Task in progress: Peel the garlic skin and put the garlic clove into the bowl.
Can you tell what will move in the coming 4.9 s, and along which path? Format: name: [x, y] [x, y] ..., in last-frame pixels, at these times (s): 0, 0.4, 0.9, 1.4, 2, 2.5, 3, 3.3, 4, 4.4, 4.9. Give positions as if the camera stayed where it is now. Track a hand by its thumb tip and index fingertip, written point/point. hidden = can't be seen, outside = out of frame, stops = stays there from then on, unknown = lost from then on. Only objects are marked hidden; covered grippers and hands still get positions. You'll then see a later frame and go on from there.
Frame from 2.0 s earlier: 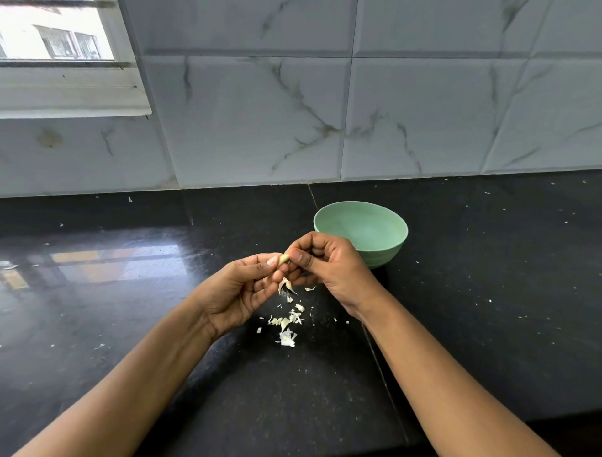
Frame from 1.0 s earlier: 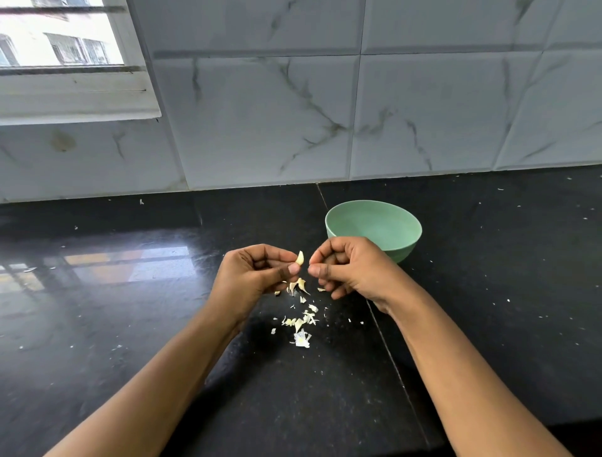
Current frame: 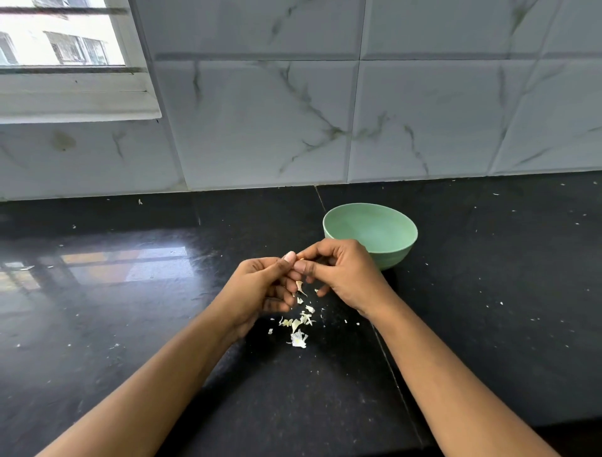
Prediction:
small pale garlic clove: [296, 260] [298, 261] [301, 258] [304, 255] [364, 210] [372, 236] [362, 268] hidden hidden hidden hidden
left hand: [298, 255]/[302, 278] [295, 261]/[302, 274] [297, 260]/[304, 275] [291, 258]/[288, 276] [343, 220]/[328, 211] [329, 251]/[344, 214] [329, 247]/[340, 219] [350, 218]/[337, 219] [274, 264]/[282, 258] [270, 268]/[279, 258] [285, 287]/[293, 278]
right hand: [292, 264]/[292, 259] [301, 259]/[294, 253] [298, 263]/[291, 256] [307, 250]/[297, 248] [363, 206]/[363, 199] [375, 231]/[367, 225] [380, 217]/[375, 216] [350, 212]/[349, 212] [316, 279]/[313, 286] [321, 293]/[312, 292] [298, 285]/[295, 281]

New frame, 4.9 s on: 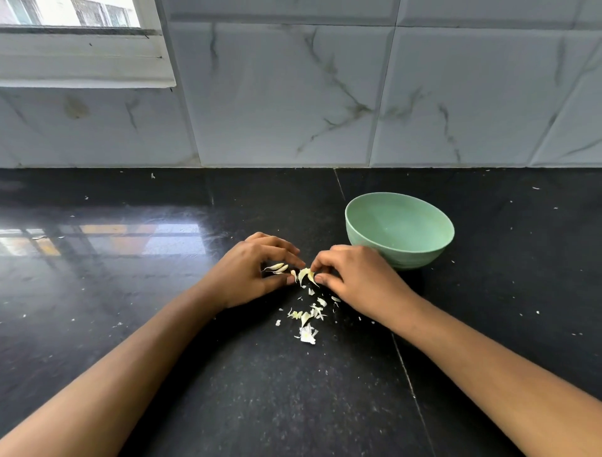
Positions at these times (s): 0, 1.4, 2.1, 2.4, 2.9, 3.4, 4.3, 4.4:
yellowish garlic clove: [311, 276] [319, 266] [306, 270] [306, 270] [314, 270] [321, 270] [332, 267] hidden
left hand: [297, 277]/[306, 267] [311, 270]/[315, 259] [285, 250]/[299, 238] [285, 250]/[299, 240] [284, 249]/[297, 240] [291, 254]/[302, 242] [286, 246]/[298, 238] [283, 244]/[296, 235]
right hand: [311, 276]/[308, 270] [320, 258]/[315, 262] [325, 283]/[294, 284] [334, 275]/[301, 272] [322, 286]/[285, 281] [327, 272]/[311, 259] [327, 275]/[322, 268] [325, 272]/[322, 270]

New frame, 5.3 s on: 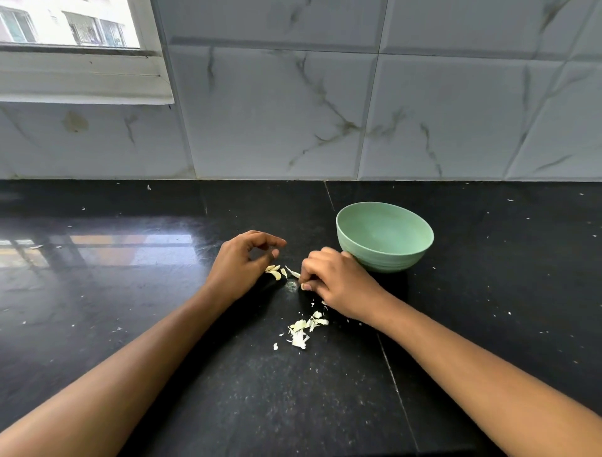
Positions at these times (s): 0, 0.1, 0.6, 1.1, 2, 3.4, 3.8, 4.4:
yellowish garlic clove: hidden hidden hidden hidden [294, 253] [302, 257] [287, 242] [294, 251]
left hand: [277, 250]/[285, 242] [276, 250]/[285, 242] [279, 252]/[288, 244] [283, 256]/[291, 247] [290, 247]/[299, 236] [303, 263]/[305, 256] [291, 247]/[290, 248] [295, 256]/[293, 253]
right hand: [302, 284]/[303, 284] [305, 278]/[305, 277] [301, 278]/[301, 278] [298, 289]/[297, 290] [295, 258]/[289, 252] [303, 256]/[305, 259] [312, 286]/[314, 281] [312, 280]/[314, 275]

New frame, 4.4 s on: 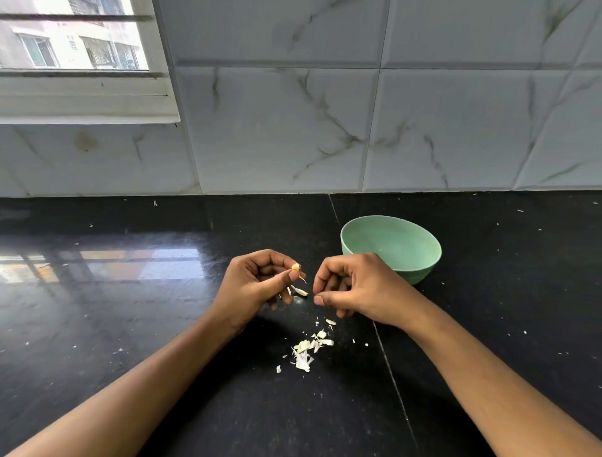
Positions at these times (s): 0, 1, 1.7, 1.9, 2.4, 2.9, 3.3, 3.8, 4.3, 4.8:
yellowish garlic clove: [296, 269] [310, 275] [305, 267] [306, 267] [308, 274] [295, 260] [295, 263] [300, 269] [306, 274] [311, 280]
left hand: [297, 274]/[296, 271] [311, 284]/[311, 277] [309, 277]/[304, 274] [310, 278]/[304, 275] [313, 285]/[306, 280] [295, 268]/[296, 265] [297, 268]/[297, 265] [303, 274]/[301, 267] [308, 281]/[298, 270] [313, 289]/[305, 277]
right hand: [315, 299]/[318, 294] [312, 275]/[311, 278] [308, 271]/[307, 266] [309, 272]/[310, 267] [309, 274]/[315, 277] [310, 282]/[314, 283] [315, 308]/[326, 311] [321, 292]/[310, 294] [312, 273]/[313, 276] [313, 277]/[313, 282]

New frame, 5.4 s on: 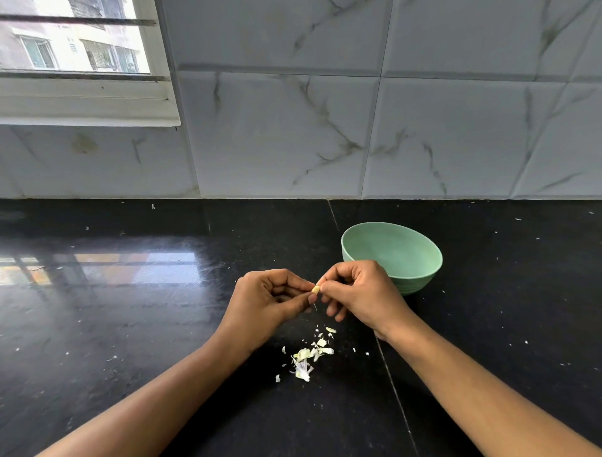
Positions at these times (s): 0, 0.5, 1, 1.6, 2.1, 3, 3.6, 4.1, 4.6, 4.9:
yellowish garlic clove: [315, 290] [309, 283] [309, 281] [308, 281] [309, 285] [315, 289] [305, 278] [308, 277] [303, 272] [310, 278]
left hand: [319, 301]/[317, 291] [310, 292]/[310, 286] [310, 289]/[310, 280] [306, 288]/[310, 280] [305, 287]/[316, 283] [311, 291]/[318, 283] [300, 280]/[303, 276] [300, 279]/[304, 277] [297, 274]/[300, 270] [306, 283]/[305, 276]
right hand: [318, 285]/[318, 294] [311, 281]/[311, 289] [311, 280]/[312, 285] [316, 276]/[318, 280] [310, 284]/[314, 283] [316, 280]/[325, 292] [313, 286]/[310, 277] [307, 281]/[317, 283] [308, 293]/[318, 281] [312, 278]/[312, 278]

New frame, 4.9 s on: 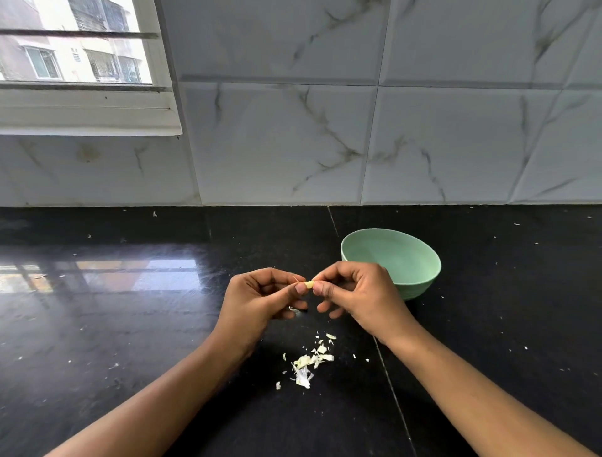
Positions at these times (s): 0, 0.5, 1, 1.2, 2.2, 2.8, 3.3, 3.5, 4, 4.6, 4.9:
left hand: [306, 289]/[304, 283] [314, 301]/[314, 285] [316, 303]/[315, 294] [311, 299]/[310, 291] [299, 284]/[299, 282] [303, 288]/[301, 287] [305, 289]/[302, 289] [304, 289]/[302, 287] [310, 294]/[311, 288] [311, 293]/[309, 285] [304, 287]/[302, 284]
right hand: [312, 285]/[312, 285] [317, 292]/[315, 299] [313, 292]/[314, 298] [313, 291]/[313, 296] [319, 299]/[322, 296] [307, 291]/[310, 281] [308, 290]/[319, 293] [305, 297]/[312, 297] [306, 291]/[313, 296] [319, 289]/[320, 286] [310, 295]/[313, 290]

